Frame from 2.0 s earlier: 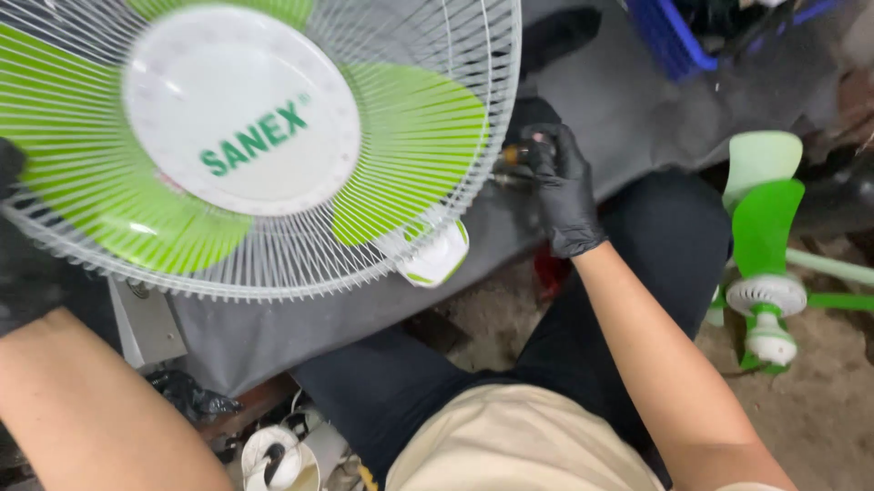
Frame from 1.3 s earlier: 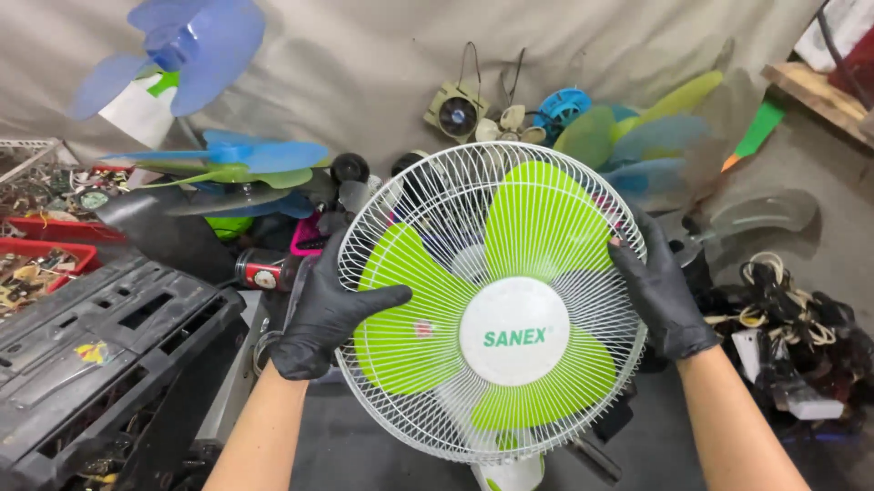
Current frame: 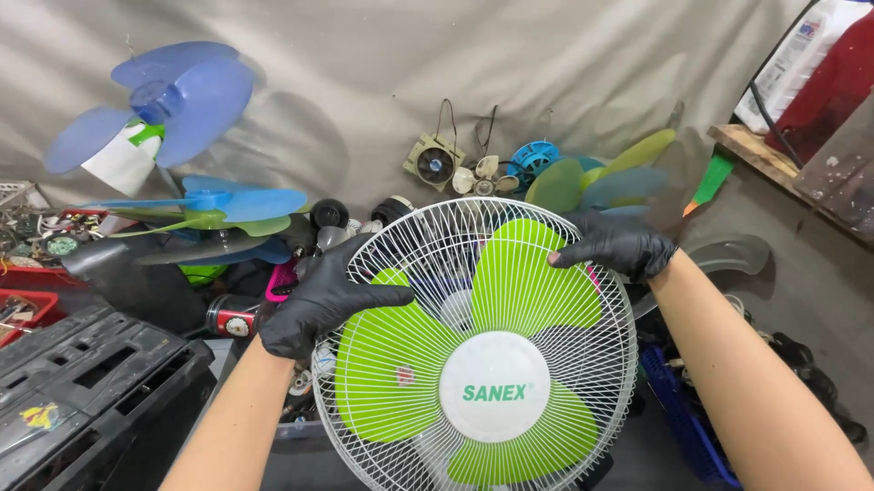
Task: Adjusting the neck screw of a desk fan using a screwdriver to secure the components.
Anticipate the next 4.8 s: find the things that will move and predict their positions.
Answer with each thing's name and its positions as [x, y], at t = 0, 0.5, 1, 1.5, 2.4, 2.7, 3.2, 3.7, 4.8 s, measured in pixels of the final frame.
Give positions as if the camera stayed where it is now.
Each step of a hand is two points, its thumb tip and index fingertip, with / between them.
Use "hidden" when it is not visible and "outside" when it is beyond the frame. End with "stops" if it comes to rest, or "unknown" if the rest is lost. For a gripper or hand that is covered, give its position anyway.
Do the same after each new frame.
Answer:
white and green SANEX desk fan: [493, 379] [487, 383] [489, 390] [490, 389] [474, 388] [481, 396] [511, 401] [518, 397] [525, 395]
left hand: [406, 295]/[389, 241] [420, 304]/[382, 233] [428, 307]/[380, 234] [438, 308]/[395, 242] [437, 327]/[377, 242] [453, 343]/[387, 267] [502, 365]/[413, 273] [487, 352]/[418, 271] [485, 341]/[422, 270]
right hand: [538, 271]/[516, 241] [525, 252]/[512, 220] [515, 207]/[506, 198] [458, 211]/[455, 209] [444, 229]/[465, 236] [461, 241]/[462, 242] [485, 249]/[479, 248] [534, 239]/[521, 238] [515, 231]/[507, 230]

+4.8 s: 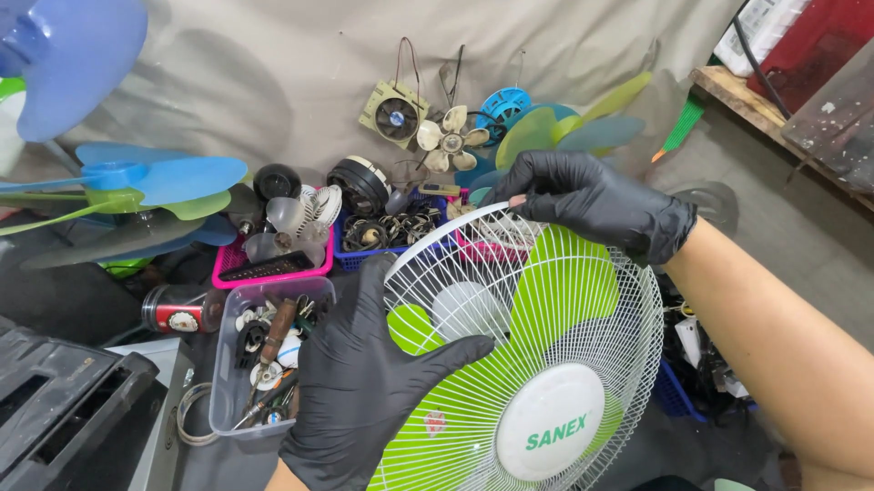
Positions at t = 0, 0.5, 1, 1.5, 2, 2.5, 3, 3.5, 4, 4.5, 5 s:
white and green SANEX desk fan: [538, 401] [535, 418] [543, 434] [535, 445] [488, 423] [461, 360] [460, 355] [470, 344] [429, 337] [420, 347] [395, 347]
left hand: [489, 344]/[404, 262] [462, 348]/[403, 242] [462, 361]/[399, 254] [442, 381]/[388, 290] [352, 439]/[280, 421] [334, 358]/[270, 334] [373, 448]/[303, 450] [415, 427]/[362, 417] [374, 457]/[341, 457] [361, 455]/[339, 451] [338, 463]/[337, 437]
right hand: [510, 206]/[499, 205] [615, 281]/[584, 211] [641, 301]/[624, 241] [658, 388]/[644, 315] [640, 378]/[648, 323] [593, 337]/[619, 302] [606, 354]/[624, 321] [655, 350]/[633, 322] [583, 404]/[583, 381] [542, 482]/[543, 457] [523, 485]/[528, 462]

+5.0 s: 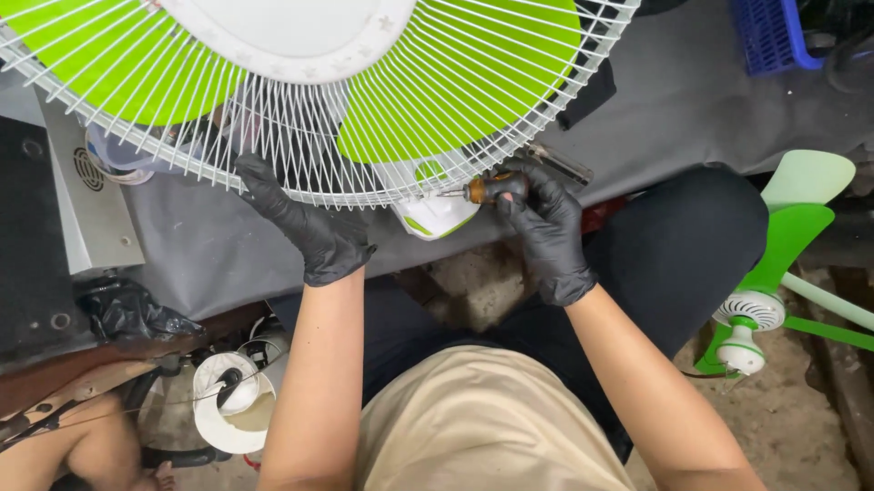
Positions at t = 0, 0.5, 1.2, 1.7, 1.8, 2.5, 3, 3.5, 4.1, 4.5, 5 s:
white and green SANEX desk fan: [294, 19] [307, 27] [322, 17] [330, 2] outside outside outside outside outside outside outside
left hand: [256, 189]/[256, 161] [272, 198]/[261, 179] [283, 195]/[266, 179] [288, 207]/[272, 189] [290, 209]/[274, 192] [290, 204]/[268, 189] [293, 202]/[277, 188] [293, 185]/[257, 182] [306, 165]/[227, 178] [297, 165]/[233, 178] [290, 183]/[269, 190]
right hand: [499, 191]/[509, 164] [493, 199]/[504, 168] [502, 184]/[498, 175] [509, 182]/[495, 180] [507, 178]/[495, 176] [513, 180]/[506, 160] [507, 183]/[495, 195] [510, 169]/[498, 202] [528, 176]/[517, 169] [514, 177]/[504, 197] [734, 15]/outside

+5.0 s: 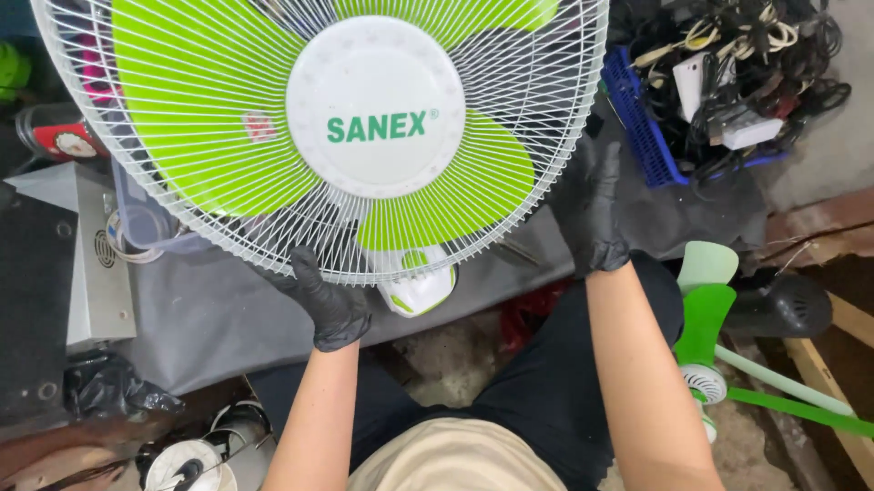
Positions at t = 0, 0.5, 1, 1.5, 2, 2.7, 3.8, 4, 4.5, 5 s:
white and green SANEX desk fan: [374, 108] [452, 38] [514, 34] [506, 43] [468, 30] [326, 88] [300, 142] [305, 142] [316, 129] [295, 125]
stubby screwdriver with amber and black handle: hidden hidden hidden hidden hidden hidden hidden hidden [559, 170] [477, 261]
left hand: [296, 253]/[275, 259] [358, 192]/[259, 171] [368, 179]/[344, 165] [361, 187]/[337, 178] [284, 169]/[275, 161] [200, 152]/[189, 127] [241, 245]/[260, 207] [245, 245]/[254, 207] [258, 245]/[265, 207] [253, 237]/[268, 198]
right hand: [613, 144]/[580, 124] [616, 8]/[564, 13] [643, 46]/[602, 30] [621, 46]/[580, 33] [623, 26]/[574, 13] [550, 44]/[556, 9] [535, 89]/[541, 43] [516, 119]/[531, 83] [549, 167]/[562, 148] [484, 264]/[497, 238]

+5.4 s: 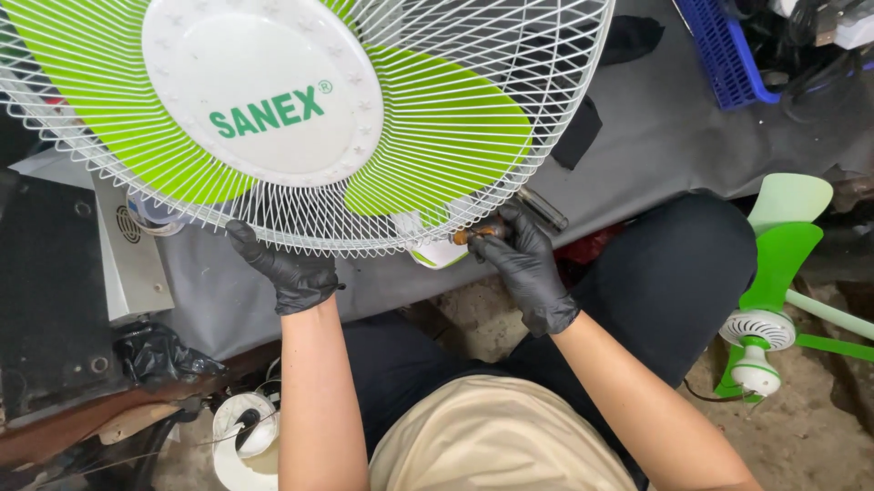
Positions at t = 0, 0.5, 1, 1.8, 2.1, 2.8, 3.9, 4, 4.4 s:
white and green SANEX desk fan: [262, 85] [265, 83] [268, 77] [286, 75] [293, 73] [294, 71] [289, 76] [292, 80] [304, 72]
left hand: [238, 224]/[258, 173] [237, 228]/[254, 179] [232, 226]/[248, 179] [237, 226]/[248, 187] [247, 224]/[253, 186] [252, 228]/[244, 189] [247, 238]/[250, 193] [250, 242]/[253, 200] [257, 241]/[256, 200]
right hand: [473, 240]/[486, 216] [477, 237]/[490, 212] [478, 225]/[476, 220] [494, 223]/[488, 206] [485, 220]/[483, 223] [497, 216]/[483, 201] [484, 215]/[477, 217] [483, 222]/[477, 226] [482, 229]/[484, 235]

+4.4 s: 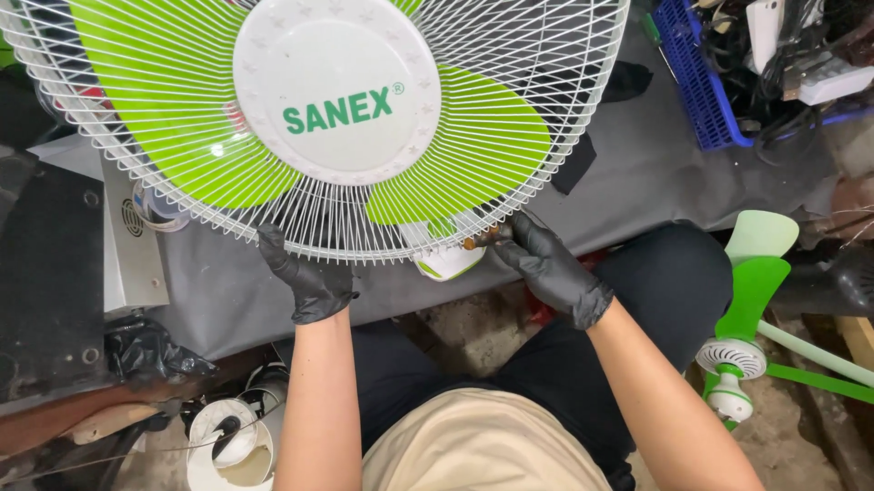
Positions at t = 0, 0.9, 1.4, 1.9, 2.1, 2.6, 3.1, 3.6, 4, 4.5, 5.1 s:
white and green SANEX desk fan: [336, 86] [338, 83] [342, 83] [352, 77] [348, 83] [346, 82] [347, 82] [353, 94] [350, 77] [355, 83] [365, 94]
left hand: [275, 239]/[277, 200] [265, 230]/[274, 197] [277, 239]/[275, 209] [280, 239]/[278, 211] [275, 238]/[277, 205] [280, 231]/[277, 197] [275, 243]/[278, 208] [278, 239]/[282, 201] [279, 234]/[282, 197] [284, 244]/[291, 209] [296, 246]/[295, 217]
right hand: [490, 240]/[491, 247] [496, 225]/[486, 230] [482, 242]/[480, 246] [489, 243]/[479, 236] [493, 232]/[488, 243] [492, 249]/[492, 219] [495, 248]/[487, 224] [497, 253]/[491, 229] [495, 248]/[488, 215] [491, 245]/[491, 229] [488, 249]/[489, 217]

